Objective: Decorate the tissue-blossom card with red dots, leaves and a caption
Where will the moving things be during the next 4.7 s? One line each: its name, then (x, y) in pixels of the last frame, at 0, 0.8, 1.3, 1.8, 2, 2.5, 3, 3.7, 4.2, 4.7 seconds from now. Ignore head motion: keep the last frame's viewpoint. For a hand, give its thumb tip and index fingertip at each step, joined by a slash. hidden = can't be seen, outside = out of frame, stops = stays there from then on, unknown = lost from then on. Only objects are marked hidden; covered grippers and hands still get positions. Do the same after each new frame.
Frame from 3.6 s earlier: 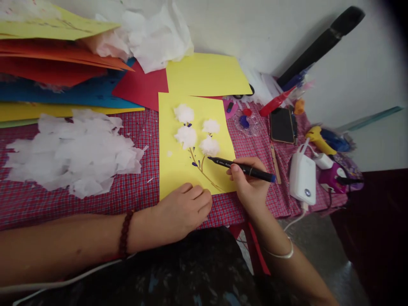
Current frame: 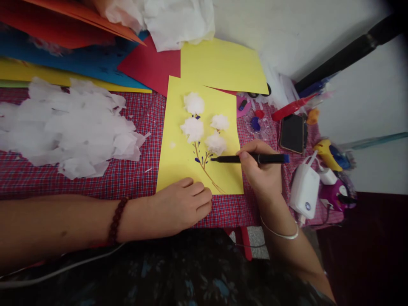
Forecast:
black brush pen with blue end: (251, 159) (252, 155) (253, 152) (307, 135) (294, 134) (284, 130) (278, 146) (246, 152) (303, 133) (253, 150)
right hand: (241, 153)/(241, 161) (244, 150)/(243, 155) (250, 145)/(249, 150) (304, 130)/(306, 132) (292, 130)/(293, 132) (276, 127)/(279, 127) (278, 141)/(272, 144) (239, 147)/(238, 152) (307, 126)/(302, 129) (249, 144)/(247, 150)

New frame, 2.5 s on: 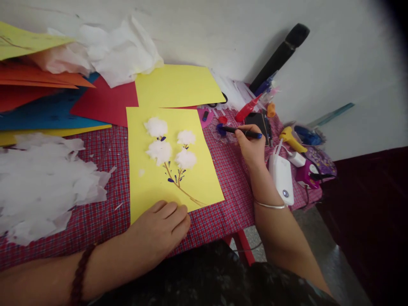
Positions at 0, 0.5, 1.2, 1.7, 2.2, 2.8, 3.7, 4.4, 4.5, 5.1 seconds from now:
black brush pen with blue end: (243, 132) (234, 151) (210, 163) (256, 132) (216, 159) (212, 160) (216, 152) (244, 129) (242, 129) (247, 148)
right hand: (236, 131)/(238, 130) (233, 146)/(229, 151) (203, 159)/(204, 164) (257, 126)/(255, 129) (210, 155)/(212, 160) (205, 155)/(207, 160) (217, 144)/(216, 150) (240, 128)/(240, 125) (238, 129)/(238, 126) (249, 145)/(246, 147)

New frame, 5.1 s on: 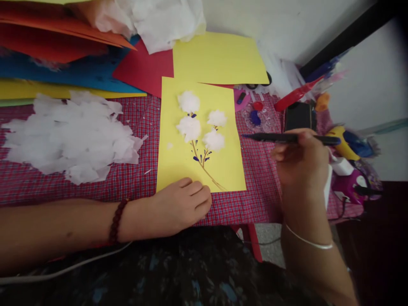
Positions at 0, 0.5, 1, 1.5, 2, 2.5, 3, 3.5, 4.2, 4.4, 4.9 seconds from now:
black brush pen with blue end: (291, 139) (247, 164) (245, 163) (312, 108) (289, 114) (295, 115) (240, 149) (235, 150) (261, 136) (269, 132) (257, 134)
left hand: (202, 209)/(207, 201) (201, 219)/(207, 201) (201, 220)/(207, 201) (197, 216)/(200, 207) (194, 214)/(205, 208) (202, 234)/(200, 214) (205, 225)/(208, 207) (206, 225)/(208, 207) (202, 231)/(205, 207) (203, 229)/(206, 206) (207, 217)/(214, 207)
right hand: (296, 135)/(291, 136) (248, 160)/(244, 160) (249, 160)/(244, 158) (324, 100)/(317, 103) (290, 104)/(290, 112) (296, 111)/(295, 110) (235, 143)/(234, 149) (226, 148)/(227, 150) (264, 127)/(260, 134) (271, 125)/(267, 130) (260, 127)/(256, 132)

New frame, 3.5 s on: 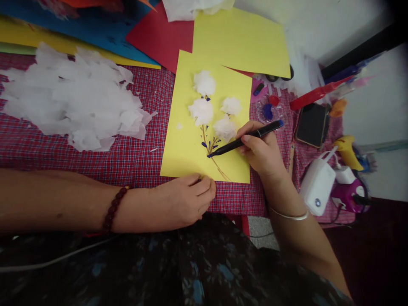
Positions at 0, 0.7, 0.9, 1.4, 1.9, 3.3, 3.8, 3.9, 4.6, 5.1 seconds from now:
black brush pen with blue end: (247, 139) (279, 128) (287, 124) (273, 126) (275, 124) (311, 117) (311, 118) (311, 117) (342, 115) (342, 115)
small black pen cap: (258, 89) (258, 89) (258, 89) (258, 89) (258, 89) (258, 89) (258, 89) (258, 89) (265, 85) (270, 81)
left hand: (205, 211)/(209, 195) (200, 216)/(206, 194) (201, 215)/(207, 193) (208, 203)/(215, 195) (209, 199)/(209, 196) (209, 225)/(188, 206) (224, 199)/(193, 198) (222, 196)/(193, 196) (271, 80)/(256, 81) (271, 85)/(269, 89)
right hand: (238, 136)/(238, 139) (284, 118)/(277, 125) (291, 117)/(285, 122) (278, 119)/(271, 124) (283, 116)/(273, 122) (332, 115)/(317, 118) (331, 115)/(318, 118) (333, 114)/(319, 118) (366, 114)/(347, 116) (366, 117)/(349, 116)

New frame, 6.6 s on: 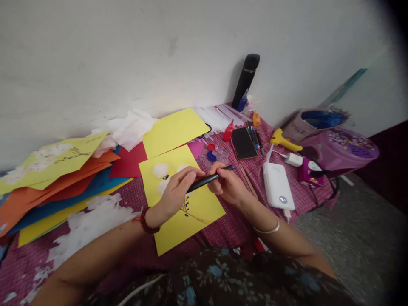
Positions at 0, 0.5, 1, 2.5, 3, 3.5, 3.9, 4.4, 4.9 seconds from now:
black brush pen with blue end: (214, 177) (213, 174) (237, 155) (233, 160) stops
small black pen cap: (193, 186) (185, 182) (227, 146) stops
thin wooden stick: (247, 179) (247, 179) (247, 179) (247, 179) (247, 179) (219, 197) (199, 223) (200, 150) (201, 145)
left hand: (195, 170)/(204, 176) (182, 168)/(190, 167) (177, 231)/(184, 229) (192, 264)/(190, 257) (192, 262)/(190, 255) (191, 262)/(192, 252) (192, 280)/(196, 254) (186, 250)/(201, 239) (185, 244)/(200, 237)
right hand: (217, 169)/(213, 174) (219, 167)/(214, 170) (236, 162)/(232, 157) (245, 186)/(247, 172) (249, 192)/(245, 185) (246, 187)/(245, 183) (252, 204)/(250, 180) (223, 134)/(224, 138) (225, 138)/(226, 140)

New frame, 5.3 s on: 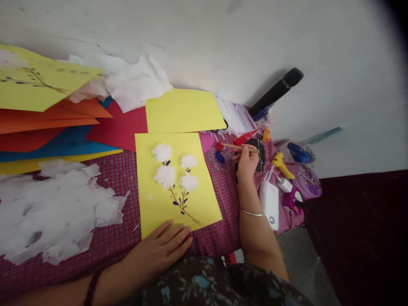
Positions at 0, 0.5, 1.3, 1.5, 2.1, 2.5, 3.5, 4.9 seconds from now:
thin wooden stick: (238, 147) (239, 148) (206, 148) (188, 148) (179, 147) (180, 146) (184, 145) (224, 144)
left hand: (175, 247)/(190, 241) (176, 247)/(191, 240) (181, 252)/(191, 242) stops
right hand: (245, 146)/(243, 147) (245, 147)/(244, 148) (216, 148)/(215, 146) (198, 146)/(197, 146) (191, 145)/(189, 145) (189, 144)/(188, 143) (192, 142)/(190, 142) (227, 149)/(222, 144)

